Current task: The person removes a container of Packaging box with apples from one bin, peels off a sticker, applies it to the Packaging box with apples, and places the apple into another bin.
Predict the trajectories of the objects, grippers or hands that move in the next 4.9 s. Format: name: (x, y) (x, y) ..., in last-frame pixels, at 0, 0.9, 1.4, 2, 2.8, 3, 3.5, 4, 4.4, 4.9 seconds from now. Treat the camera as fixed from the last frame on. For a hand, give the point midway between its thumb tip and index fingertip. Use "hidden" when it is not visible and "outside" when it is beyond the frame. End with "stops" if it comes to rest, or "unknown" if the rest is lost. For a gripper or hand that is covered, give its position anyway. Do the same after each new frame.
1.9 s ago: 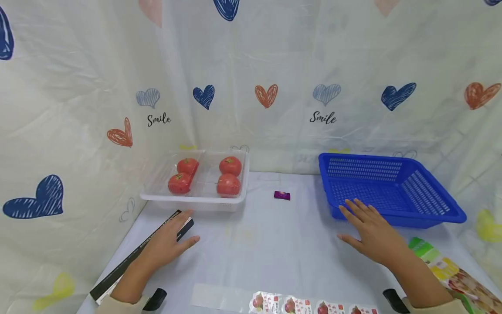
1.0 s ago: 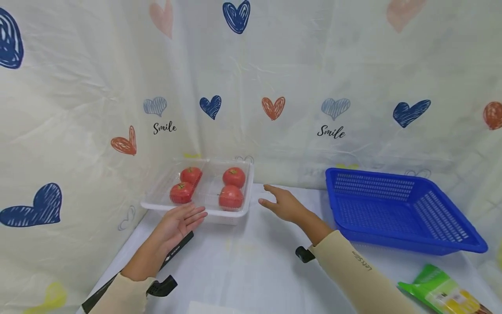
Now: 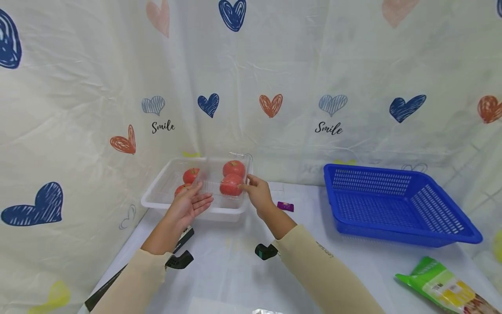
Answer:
clear plastic box with two apples: (224, 179) (226, 178) (231, 180) (238, 192) (265, 216) (270, 221) (280, 230) (286, 239) (288, 245) (290, 243)
left hand: (207, 183) (207, 179) (209, 181) (213, 187) (231, 196) (236, 198) (244, 210) (255, 215) (260, 218) (263, 215)
right hand: (249, 180) (258, 173) (274, 168) (289, 172) (315, 207) (321, 215) (334, 234) (340, 250) (340, 259) (341, 256)

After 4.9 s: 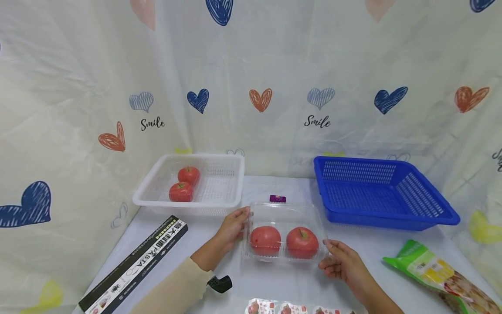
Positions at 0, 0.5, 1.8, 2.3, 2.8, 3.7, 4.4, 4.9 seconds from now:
apple label sticker: (260, 307) (260, 307) (260, 307) (260, 307) (271, 298) hidden hidden outside
sticker backing strip with labels: (279, 308) (279, 308) (279, 308) (284, 303) (288, 302) (251, 309) (260, 307) (273, 304)
left hand: (257, 209) (257, 211) (246, 310) (253, 300) (262, 295) (272, 295) (266, 297) (262, 299)
right hand: (332, 244) (333, 245) (342, 311) (341, 311) (332, 313) outside outside (296, 309)

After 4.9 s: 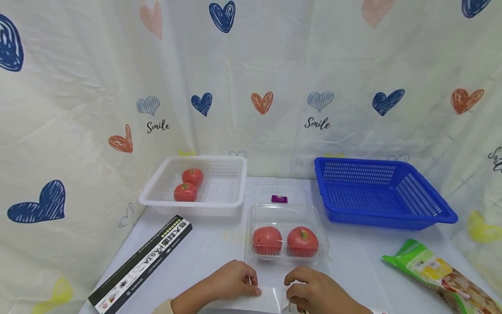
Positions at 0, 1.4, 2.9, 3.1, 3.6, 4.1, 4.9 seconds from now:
apple label sticker: (295, 307) (292, 280) (287, 225) stops
left hand: (264, 294) (257, 242) stops
right hand: (296, 303) (298, 273) (290, 220) (290, 221) (291, 224) (290, 228) (284, 222)

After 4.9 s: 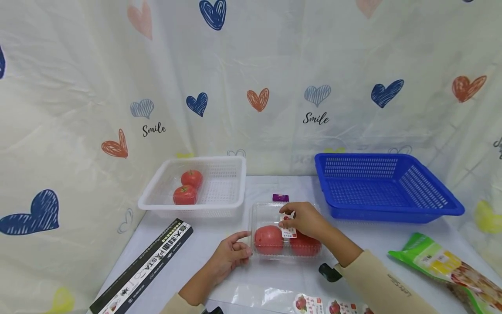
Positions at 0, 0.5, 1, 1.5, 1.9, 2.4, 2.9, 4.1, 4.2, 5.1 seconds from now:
clear plastic box with two apples: (286, 232) (286, 231) (287, 232) (287, 232) (287, 233) (287, 233) (288, 233) (288, 232) (287, 232) (281, 242)
left hand: (258, 243) (258, 243) (258, 243) (258, 243) (258, 244) (258, 245) (253, 246) (260, 205) (262, 204) (254, 224)
right hand: (286, 221) (288, 216) (297, 217) (298, 226) (297, 231) (303, 226) (322, 223) (317, 285) (315, 281) (320, 252)

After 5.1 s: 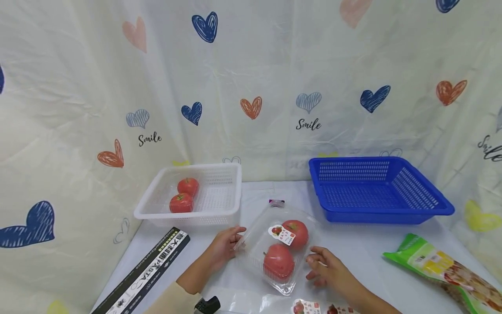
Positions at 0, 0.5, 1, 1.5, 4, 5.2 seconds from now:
left hand: (250, 230) (257, 239) (260, 242) (261, 238) (338, 218) (338, 219)
right hand: (316, 255) (312, 239) (307, 236) (311, 231) unknown

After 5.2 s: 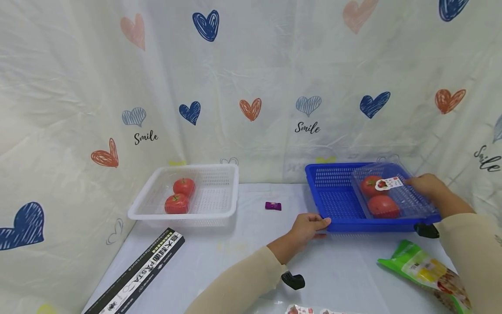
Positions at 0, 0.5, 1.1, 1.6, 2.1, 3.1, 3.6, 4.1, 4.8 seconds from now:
clear plastic box with two apples: (170, 194) (170, 194) (170, 194) (170, 194) (170, 194) (171, 193) (182, 194) (184, 194) (189, 186)
left hand: (335, 224) (330, 222) (304, 216) (267, 202) (222, 182) (174, 178) (183, 179) (181, 177) (176, 163)

